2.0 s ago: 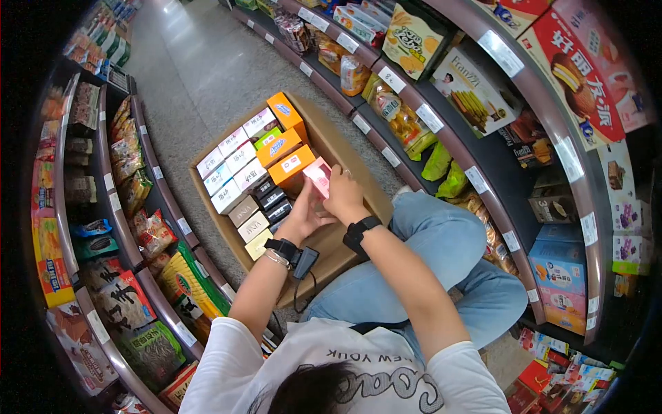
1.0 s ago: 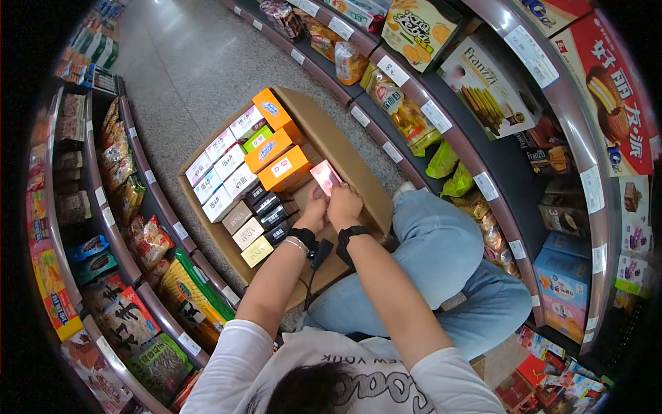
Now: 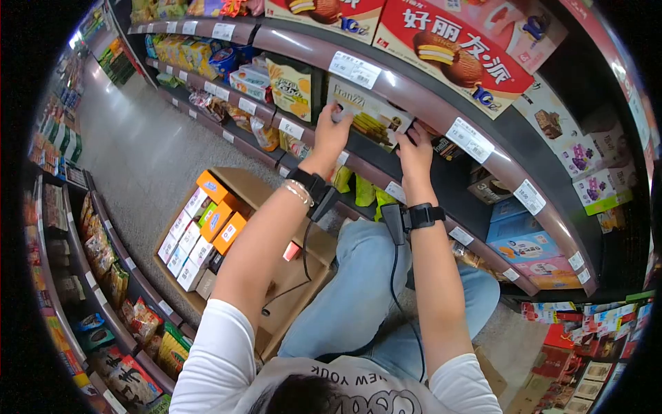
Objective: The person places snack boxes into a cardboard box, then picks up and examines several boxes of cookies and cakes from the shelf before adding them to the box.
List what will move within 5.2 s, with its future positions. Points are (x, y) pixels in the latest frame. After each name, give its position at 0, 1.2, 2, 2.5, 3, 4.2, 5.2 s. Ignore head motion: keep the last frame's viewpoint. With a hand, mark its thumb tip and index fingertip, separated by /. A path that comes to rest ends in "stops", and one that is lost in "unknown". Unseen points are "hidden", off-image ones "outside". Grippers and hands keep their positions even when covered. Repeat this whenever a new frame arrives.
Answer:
white and green Franzzi cookie box: (369, 117) (376, 136) (390, 213) (394, 219) (402, 224) (389, 224) (248, 247)
left hand: (349, 114)/(336, 103) (347, 139)/(327, 116) (359, 213)/(338, 172) (362, 205)/(345, 182) (438, 271)/(404, 203) (344, 221)/(344, 198) (224, 253)/(236, 251)
right hand: (396, 132)/(413, 121) (419, 172)/(438, 144) (455, 251)/(466, 220) (454, 264)/(467, 228) (420, 286)/(446, 257) (462, 258)/(461, 226) (251, 275)/(257, 241)

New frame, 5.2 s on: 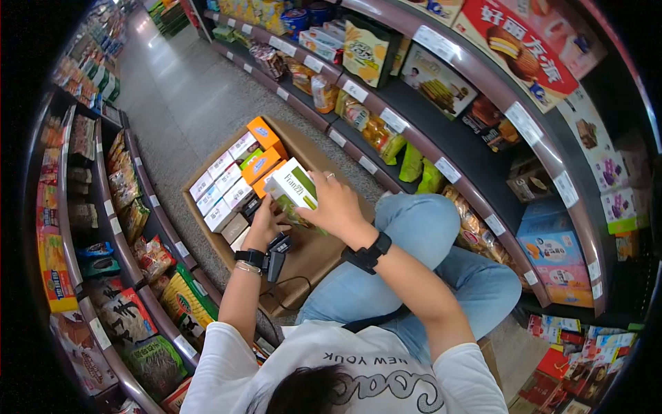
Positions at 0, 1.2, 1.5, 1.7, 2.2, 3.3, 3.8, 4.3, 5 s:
white and green Franzzi cookie box: (293, 193) (297, 185) (298, 190) (298, 190) (302, 195) (308, 199) hidden hidden (307, 205)
white and green Franzzi cookie box: (438, 83) (438, 83) (438, 83) (438, 83) (438, 83) (438, 83) (437, 89) (428, 84) (438, 124)
left hand: (268, 193)/(278, 195) (290, 191)/(302, 194) (293, 198)/(296, 196) (293, 197)/(292, 195) (294, 194)/(306, 201) (306, 191)/(291, 195) (426, 101)/(422, 75) (423, 89)/(411, 64) (419, 117)/(409, 92)
right hand: (302, 209)/(315, 176) (303, 207)/(309, 189) (311, 205)/(309, 195) (307, 206)/(304, 199) (318, 213)/(323, 208) (364, 125)/(368, 122) (463, 104)/(476, 96) (454, 110)/(465, 102) (477, 153)/(491, 136)

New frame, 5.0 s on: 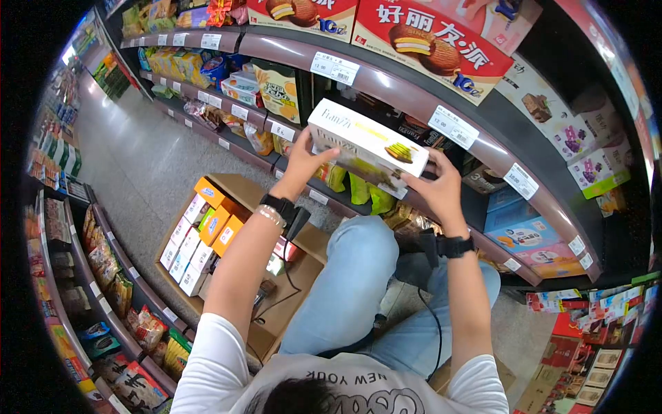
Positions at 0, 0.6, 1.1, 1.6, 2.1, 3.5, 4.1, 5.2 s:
white and green Franzzi cookie box: (367, 147) (398, 217) (398, 237) (398, 267) (430, 279) (220, 283) (247, 271) (250, 267)
left hand: (338, 151)/(324, 126) (341, 209)/(341, 189) (341, 220)/(347, 217) (362, 237)/(362, 219) (408, 274)/(388, 217) (217, 276)/(218, 265) (242, 267)/(241, 263) (249, 290)/(261, 294)
right hand: (406, 175)/(420, 150) (462, 229)/(459, 211) (456, 268)/(454, 252) (441, 311)/(450, 291) (454, 326)/(473, 285) (230, 307)/(225, 266) (256, 281)/(249, 263) (272, 268)/(272, 263)

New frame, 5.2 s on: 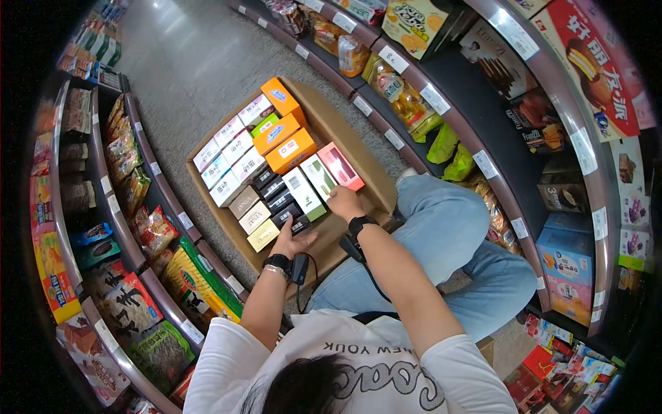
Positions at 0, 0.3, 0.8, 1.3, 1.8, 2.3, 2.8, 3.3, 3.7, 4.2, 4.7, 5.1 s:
brown VINAT 3-layer cookie box: (564, 188) (564, 188) (564, 188) (564, 188) (564, 188) (554, 200) (547, 197) (554, 203) (541, 242) (495, 248) (497, 247) (493, 255)
left hand: (292, 216)/(303, 223) (291, 213)/(294, 213) (290, 214)/(301, 220) (307, 212)/(312, 223) (505, 225)/(510, 212) (573, 214)/(581, 200) (572, 202)/(574, 190) (562, 219)/(573, 200) (548, 260)/(556, 230) (538, 255)/(535, 247) (530, 279)/(523, 232) (527, 279)/(514, 234)
right hand: (332, 200)/(331, 194) (336, 199)/(337, 194) (336, 195)/(337, 192) (355, 178)/(352, 177) (546, 231)/(553, 220) (581, 221)/(586, 215) (578, 210)/(580, 207) (569, 234)/(586, 235) (568, 284)/(584, 285) (522, 297)/(532, 275) (519, 299)/(539, 282) (518, 304)/(535, 286)

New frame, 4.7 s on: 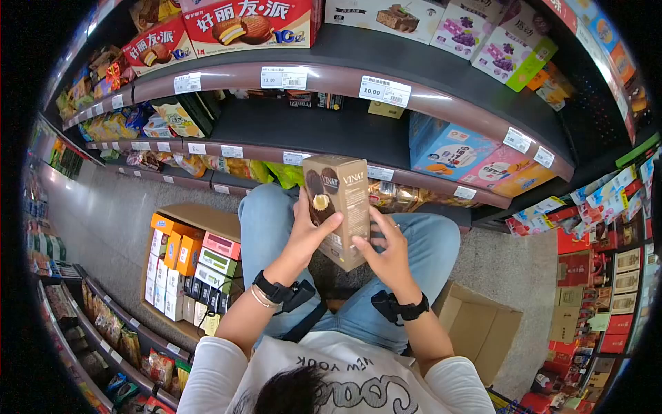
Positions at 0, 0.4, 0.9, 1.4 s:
brown VINAT 3-layer cookie box: (337, 210) (340, 219) (359, 212) (352, 217)
left hand: (341, 214)/(314, 184) (332, 217)/(314, 191) (320, 218)/(321, 195) (332, 231)/(321, 196)
right hand: (356, 238)/(369, 206) (358, 243)/(363, 213) (348, 245)/(366, 210) (337, 244)/(369, 198)

